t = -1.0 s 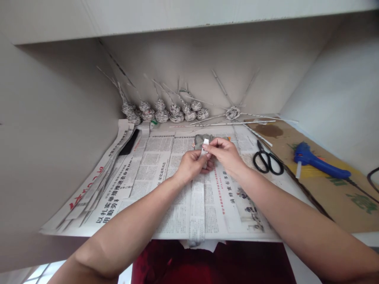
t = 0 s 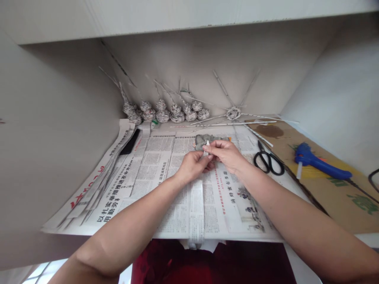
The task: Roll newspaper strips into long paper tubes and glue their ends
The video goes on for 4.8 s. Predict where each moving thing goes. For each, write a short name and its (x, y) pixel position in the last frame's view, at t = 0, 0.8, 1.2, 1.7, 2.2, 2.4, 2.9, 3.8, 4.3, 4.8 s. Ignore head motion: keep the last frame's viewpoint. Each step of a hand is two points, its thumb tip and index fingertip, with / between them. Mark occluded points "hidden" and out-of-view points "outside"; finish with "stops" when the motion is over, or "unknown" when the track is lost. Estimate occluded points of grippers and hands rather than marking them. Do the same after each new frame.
left hand: (215, 156)/(213, 164) (210, 150)/(211, 154) (210, 150)/(210, 152) (209, 150)/(210, 152) (210, 150)/(209, 155) (211, 151)/(210, 153) (209, 150)/(210, 154) stops
right hand: (204, 146)/(210, 150) (212, 145)/(210, 141) (211, 146)/(214, 147) (217, 148)/(208, 137) (203, 147)/(205, 149) (205, 145)/(206, 148) (206, 146)/(205, 150) (204, 145)/(205, 148) (206, 143)/(208, 148) (205, 147)/(206, 151)

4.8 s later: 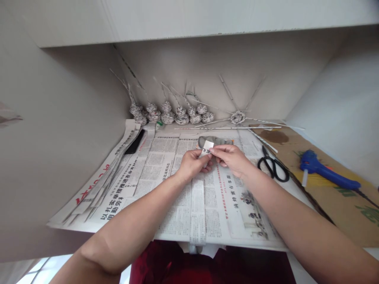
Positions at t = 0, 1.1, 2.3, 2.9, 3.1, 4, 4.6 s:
newspaper strip / paper tube: (207, 151) (209, 152) (209, 153) (211, 156) stops
left hand: (215, 154)/(212, 159) (216, 156)/(215, 161) (217, 158)/(217, 165) (219, 159)/(218, 168) (219, 159)/(218, 167) (220, 160)/(221, 167) (220, 161)/(222, 168)

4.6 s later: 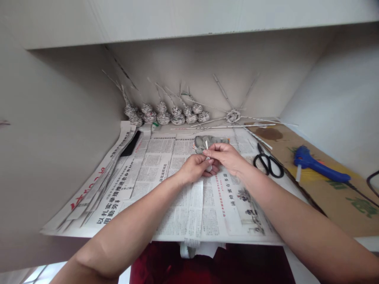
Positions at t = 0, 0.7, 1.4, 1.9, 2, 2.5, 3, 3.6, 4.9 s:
newspaper strip / paper tube: (208, 156) (210, 157) (212, 157) (207, 152) (206, 153) (205, 151) (207, 153) (208, 153) (204, 149)
left hand: (216, 159)/(219, 166) (218, 161)/(220, 168) (218, 162)/(219, 170) (214, 156)/(216, 161) (216, 157)/(218, 163) (214, 154)/(216, 162) (215, 157)/(216, 164) (217, 157)/(217, 164) (210, 152)/(208, 155)
right hand: (205, 150)/(209, 153) (209, 145)/(208, 147) (216, 137)/(216, 146) unknown

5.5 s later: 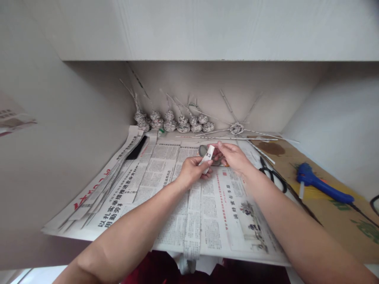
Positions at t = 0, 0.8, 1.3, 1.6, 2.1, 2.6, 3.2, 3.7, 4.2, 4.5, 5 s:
left hand: (214, 161)/(213, 164) (211, 156)/(212, 161) (210, 156)/(207, 161) (212, 159)/(208, 162) (211, 157)/(209, 163) (211, 158)/(210, 165) (213, 162)/(213, 169) (214, 160)/(214, 166) (215, 162)/(215, 169) (216, 161)/(216, 167) (218, 162)/(219, 169)
right hand: (216, 145)/(210, 148) (216, 151)/(217, 154) (210, 151)/(212, 152) (209, 151)/(209, 153) (210, 150)/(207, 150) (211, 148)/(210, 153) (210, 147)/(218, 156) (208, 151)/(209, 155) (207, 152)/(214, 157) (208, 153)/(210, 155) (207, 154)/(209, 157)

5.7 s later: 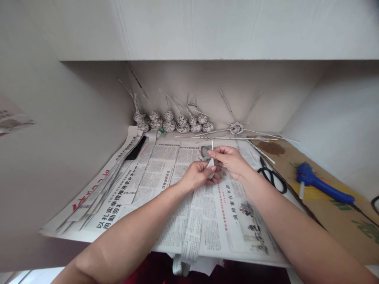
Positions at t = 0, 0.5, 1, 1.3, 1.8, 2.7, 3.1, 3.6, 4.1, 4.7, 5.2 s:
right hand: (209, 152)/(214, 156) (208, 153)/(209, 157) (210, 152)/(213, 156) (210, 153)/(208, 156) (208, 152)/(209, 156) (212, 150)/(217, 155) (212, 149)/(211, 154) (213, 153)/(214, 153) (214, 151)/(216, 156) (210, 151)/(204, 154) (210, 150)/(213, 154)

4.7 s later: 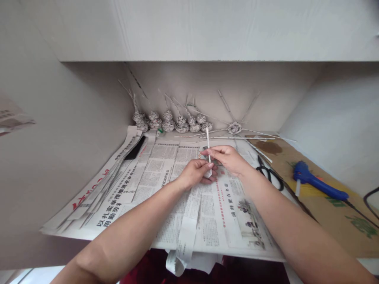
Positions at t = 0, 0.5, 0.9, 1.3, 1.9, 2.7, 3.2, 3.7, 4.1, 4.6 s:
newspaper strip / paper tube: (210, 161) (211, 162) (211, 162) (211, 162) (213, 162) (212, 163) (206, 160) (199, 161) stops
left hand: (216, 163)/(217, 169) (217, 166)/(218, 171) (217, 166)/(218, 171) (217, 167)/(218, 172) (218, 168)/(218, 175) (219, 168)/(218, 174) (212, 160)/(211, 163) (203, 151)/(203, 153) stops
right hand: (208, 150)/(203, 153) (209, 148)/(211, 153) (209, 149)/(210, 153) (210, 150)/(209, 152) (211, 148)/(211, 151) (211, 148)/(208, 151) (210, 148)/(209, 153) (201, 160)/(206, 161) (203, 161)/(206, 163) (201, 158)/(206, 160)

